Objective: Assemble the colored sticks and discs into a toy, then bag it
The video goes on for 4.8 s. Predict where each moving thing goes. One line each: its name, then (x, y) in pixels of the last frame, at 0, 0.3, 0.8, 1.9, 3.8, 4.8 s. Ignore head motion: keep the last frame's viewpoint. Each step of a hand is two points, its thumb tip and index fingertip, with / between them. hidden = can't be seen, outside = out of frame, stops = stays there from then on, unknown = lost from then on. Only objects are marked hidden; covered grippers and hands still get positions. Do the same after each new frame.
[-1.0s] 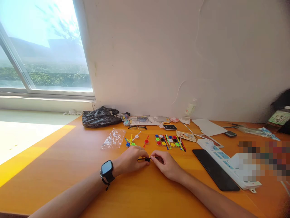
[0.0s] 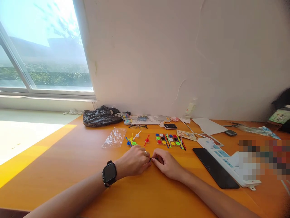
left hand: (149, 163)/(143, 165) (150, 163)/(149, 159) (137, 136)/(136, 135) (147, 141)/(143, 137) (145, 145)/(144, 139) (134, 133)/(133, 132)
right hand: (153, 159)/(155, 162) (155, 150)/(155, 152) (156, 148)/(156, 154) (156, 138)/(151, 137) (148, 143)/(145, 138) (153, 155)/(152, 150)

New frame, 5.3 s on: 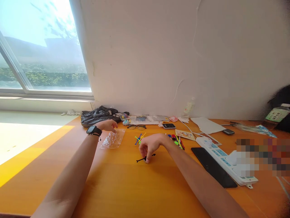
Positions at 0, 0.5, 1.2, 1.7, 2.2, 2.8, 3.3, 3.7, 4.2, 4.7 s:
black stick-and-disc spinner: (146, 159) (140, 151) (149, 123) (162, 105) (163, 106) (160, 109) (162, 110) (163, 97) (160, 108) (152, 117)
clear plastic bag: (113, 139) (111, 139) (117, 117) (136, 110) (135, 110) (143, 113) (145, 112) (144, 113) (149, 119) (147, 116)
left hand: (117, 132)/(117, 129) (117, 135)/(117, 130) (124, 113)/(120, 115) (124, 114)/(124, 110) (124, 115)/(126, 110) (149, 133)/(151, 99) (149, 127)/(149, 103) (147, 123)/(145, 103) (156, 132)/(151, 115) (153, 126)/(145, 112)
right hand: (150, 167)/(146, 159) (139, 155)/(141, 151) (143, 115)/(144, 121) (153, 105)/(154, 111) (153, 111)/(151, 108) (147, 114)/(151, 114) (148, 115)/(155, 115) (162, 94)/(159, 102) (158, 98)/(159, 100) (152, 108)/(157, 108)

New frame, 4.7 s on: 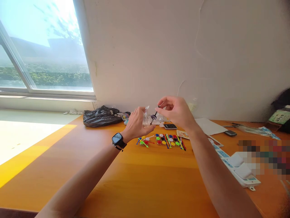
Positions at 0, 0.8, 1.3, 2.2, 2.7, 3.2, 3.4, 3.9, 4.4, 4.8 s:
black stick-and-disc spinner: (154, 117) (146, 120) (137, 116) (137, 117) hidden hidden hidden hidden hidden hidden
clear plastic bag: (150, 116) (147, 116) (144, 112) (143, 111) (145, 113) (149, 117) (149, 117) (148, 116) (149, 116) (146, 113)
white stick-and-disc spinner: (147, 139) (147, 139) (147, 139) (149, 134) (172, 107) (154, 118) (151, 119) (147, 119) hidden hidden
left hand: (155, 126)/(147, 112) (150, 123)/(146, 110) (142, 118)/(137, 106) (143, 119)/(137, 107) (145, 120)/(139, 108) (153, 127)/(149, 113) (153, 126)/(149, 113) (153, 126)/(148, 111) (153, 125)/(147, 109) (147, 120)/(141, 107)
right hand: (154, 108)/(159, 108) (151, 117)/(151, 118) (156, 114)/(156, 116) (150, 136)/(151, 135) (169, 107)/(169, 109) (156, 115)/(158, 120) (155, 117)/(156, 121) (153, 117)/(151, 119) (160, 108)/(161, 111) (153, 131)/(152, 131)

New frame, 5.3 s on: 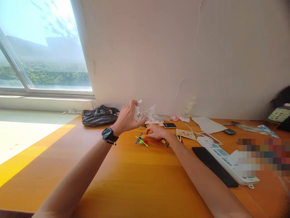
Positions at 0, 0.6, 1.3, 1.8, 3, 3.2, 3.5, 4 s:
yellow stick-and-disc spinner: (143, 137) (154, 118) (145, 117) (143, 121) (137, 117) (136, 116) (136, 118) (138, 120)
green stick-and-disc spinner: (141, 142) (141, 142) (141, 142) (141, 142) (146, 133) (145, 133) (159, 123) (147, 113)
left hand: (146, 119)/(139, 107) (145, 118)/(137, 105) (151, 124)/(145, 109) (151, 124)/(146, 110) (146, 118)/(139, 106) (145, 118)/(139, 106) (146, 119)/(139, 105) (151, 125)/(144, 108)

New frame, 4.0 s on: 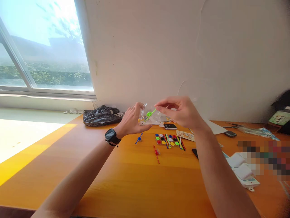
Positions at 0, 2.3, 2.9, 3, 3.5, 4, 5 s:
green stick-and-disc spinner: (149, 114) (138, 116) (140, 117) (140, 117) (140, 119) (144, 123) hidden
red stick-and-disc spinner: (157, 153) hidden (161, 104) (162, 103) (160, 109) (156, 112) (145, 120)
left hand: (152, 126)/(145, 109) (148, 119)/(140, 105) (149, 121)/(141, 106) (149, 121)/(142, 106) (150, 122)/(143, 108) (153, 126)/(146, 111) (154, 124)/(146, 110)

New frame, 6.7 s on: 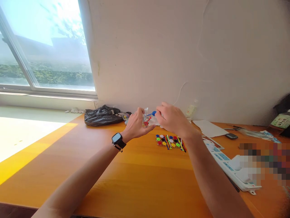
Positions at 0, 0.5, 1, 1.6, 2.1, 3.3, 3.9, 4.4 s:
black stick-and-disc spinner: hidden hidden (146, 137) (148, 149) (148, 158) (155, 150) (153, 158) (150, 162)
clear plastic bag: (149, 118) (148, 121) (144, 120) (142, 137) (144, 151) (149, 147) (149, 150) (146, 155)
white stick-and-disc spinner: hidden hidden hidden (146, 143) (148, 153) (154, 147) (153, 154) (151, 158)
yellow stick-and-disc spinner: hidden hidden hidden (142, 144) (143, 155) (149, 151) (147, 156) (145, 159)
green stick-and-disc spinner: hidden hidden hidden (139, 145) (139, 155) (147, 152) (146, 158) (142, 159)
red stick-and-disc spinner: (147, 123) (148, 125) (144, 126) (141, 140) (144, 148) (148, 147) (148, 151) (146, 153)
blue stick-and-disc spinner: (154, 113) (148, 118) (146, 122) (144, 138) (143, 145) (143, 145) (144, 147) (142, 151)
left hand: (156, 126)/(146, 115) (156, 127)/(148, 117) (152, 126)/(139, 119) (146, 149)/(148, 147) (144, 141)/(148, 147) (147, 153)/(148, 141) (148, 150)/(150, 148) (146, 144)/(145, 151)
right hand: (159, 112)/(163, 119) (151, 116)/(153, 122) (150, 119)/(150, 122) (149, 134)/(148, 128) (150, 141)/(151, 136) (156, 135)/(153, 139) (152, 138)/(151, 143) (150, 141)/(149, 145)

